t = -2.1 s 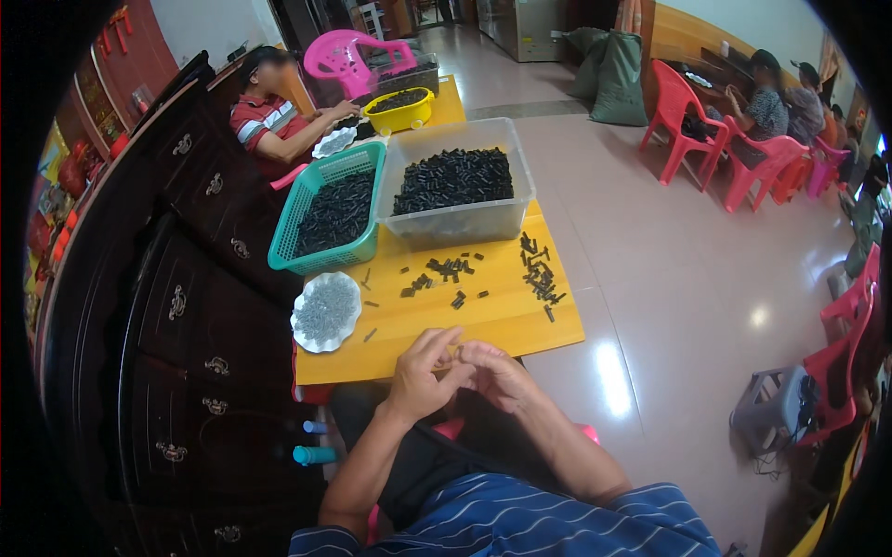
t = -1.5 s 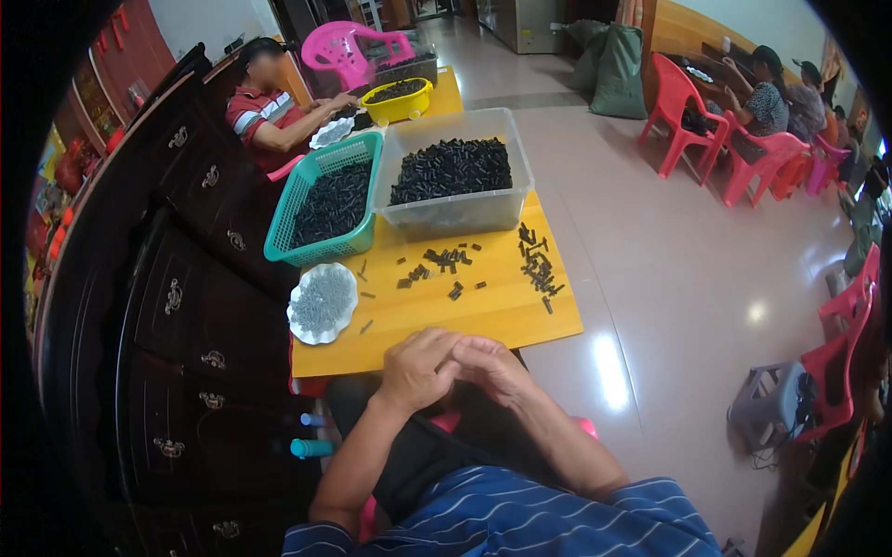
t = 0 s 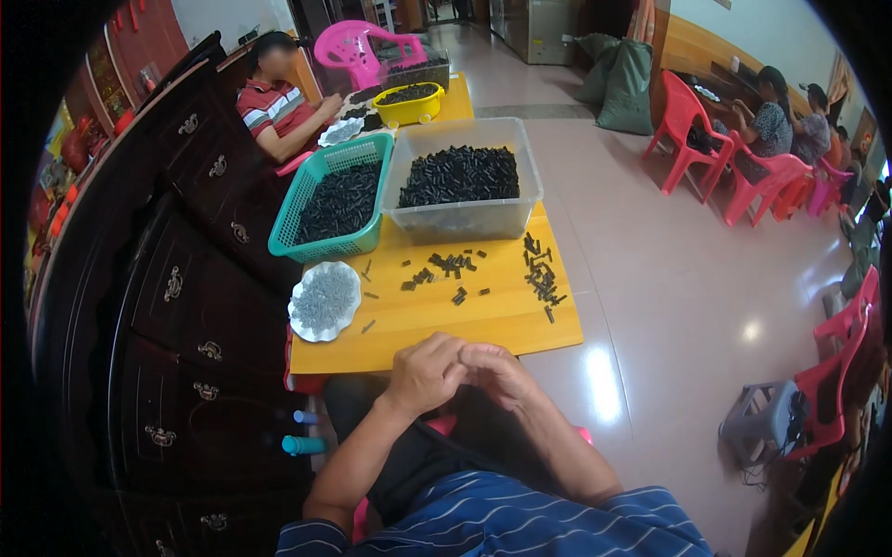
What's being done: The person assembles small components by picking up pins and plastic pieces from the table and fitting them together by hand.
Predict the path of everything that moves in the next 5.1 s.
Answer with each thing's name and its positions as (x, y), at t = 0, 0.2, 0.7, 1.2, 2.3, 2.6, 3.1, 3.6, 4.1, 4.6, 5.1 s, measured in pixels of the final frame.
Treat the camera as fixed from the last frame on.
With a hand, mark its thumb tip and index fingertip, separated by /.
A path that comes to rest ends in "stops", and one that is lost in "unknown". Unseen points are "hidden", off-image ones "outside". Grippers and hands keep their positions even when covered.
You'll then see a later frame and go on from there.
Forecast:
small black plastic assembly: hidden hidden (461, 356) (460, 351) (443, 356) (438, 357) hidden hidden hidden hidden hidden
left hand: (460, 355)/(465, 345) (461, 355)/(466, 346) (461, 358)/(463, 345) (463, 355)/(462, 340) (424, 362)/(424, 358) (438, 356)/(438, 354) (418, 348)/(418, 345) (329, 250)/(331, 237) (396, 303)/(396, 289) (405, 288)/(403, 282) (395, 303)/(394, 301)
right hand: (466, 350)/(459, 357) (468, 350)/(459, 356) (471, 348)/(456, 356) (478, 341)/(457, 345) (438, 356)/(429, 370) (448, 348)/(443, 368) (441, 353)/(434, 371) (450, 365)/(452, 375) stops

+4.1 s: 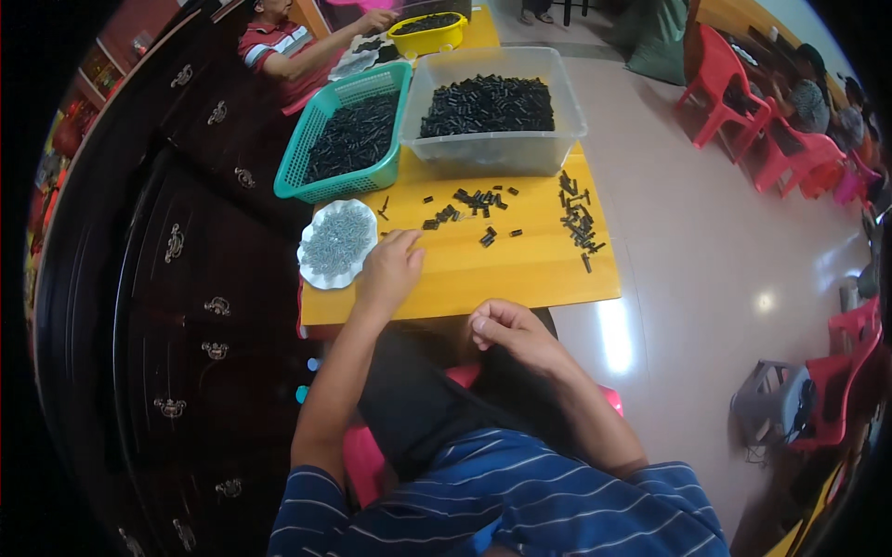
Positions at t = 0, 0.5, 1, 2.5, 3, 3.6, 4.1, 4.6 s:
left hand: (416, 245)/(416, 230) (425, 229)/(424, 222) (415, 246)/(414, 243) (472, 318)/(475, 307) (455, 259)/(454, 250) (474, 224)/(478, 217) (468, 213)/(467, 208) (432, 270)/(433, 266)
right hand: (476, 318)/(476, 327) (477, 315)/(477, 324) (478, 315)/(477, 324) (484, 311)/(481, 318) (508, 295)/(501, 293) (498, 287)/(488, 286) (497, 287)/(486, 286) (485, 288)/(475, 282)

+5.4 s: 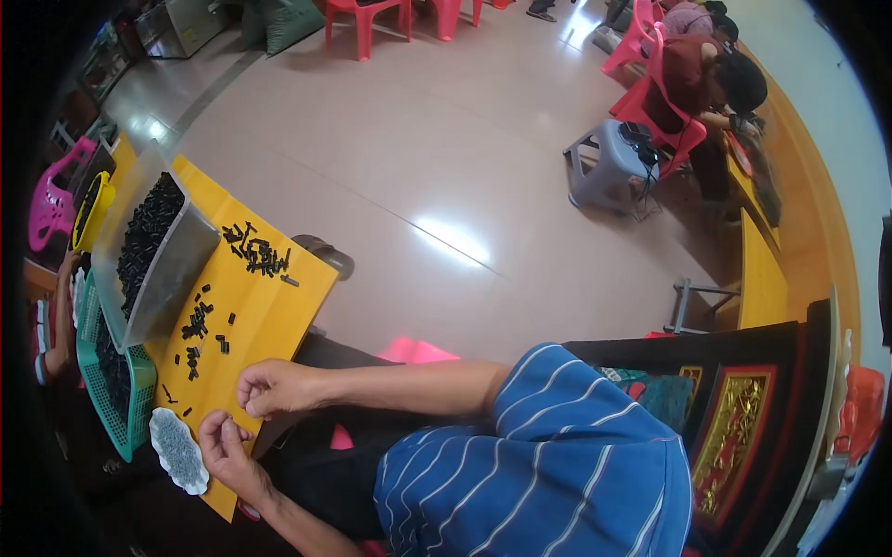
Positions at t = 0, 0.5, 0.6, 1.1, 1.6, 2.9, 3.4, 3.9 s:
small black plastic sleeve: hidden (242, 409) (238, 421) (256, 408) (258, 409) (263, 395) (262, 396) (262, 384)
left hand: (224, 417)/(221, 410) (231, 412)/(222, 405) (230, 420)/(221, 413) (247, 415)/(233, 405) (251, 415)/(236, 402) (192, 334)/(190, 328) (197, 294)/(196, 285) (183, 319)/(182, 307)
right hand: (249, 407)/(247, 404) (248, 409)/(247, 408) (247, 415)/(243, 414) (255, 398)/(251, 400) (256, 399)/(252, 398) (264, 384)/(262, 387) (264, 386)/(260, 389) (262, 375)/(260, 378)

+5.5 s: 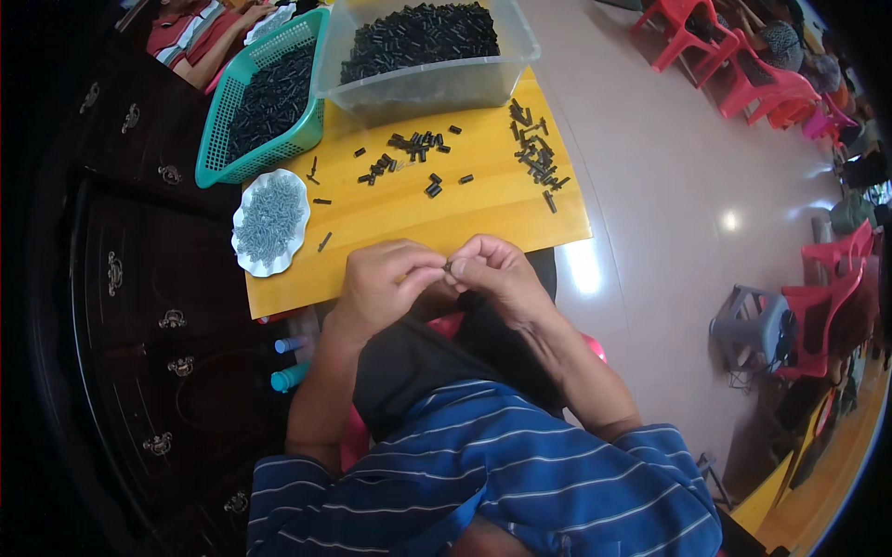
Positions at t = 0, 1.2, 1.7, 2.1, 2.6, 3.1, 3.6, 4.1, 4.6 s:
small black plastic sleeve: (449, 266) (438, 249) (437, 249) (439, 248) (441, 247) (443, 246) (440, 248) (438, 248) hidden
left hand: (434, 266)/(435, 257) (448, 254)/(450, 231) (447, 249)/(448, 230) (453, 250)/(454, 228) (452, 248)/(455, 228) (453, 248)/(453, 228) (450, 248)/(451, 228) (458, 249)/(454, 228) (460, 250)/(456, 227)
right hand: (459, 262)/(457, 260) (451, 246)/(443, 253) (452, 248)/(443, 255) (451, 246)/(444, 254) (447, 246)/(440, 253) (459, 241)/(449, 252) (455, 242)/(444, 252) stops

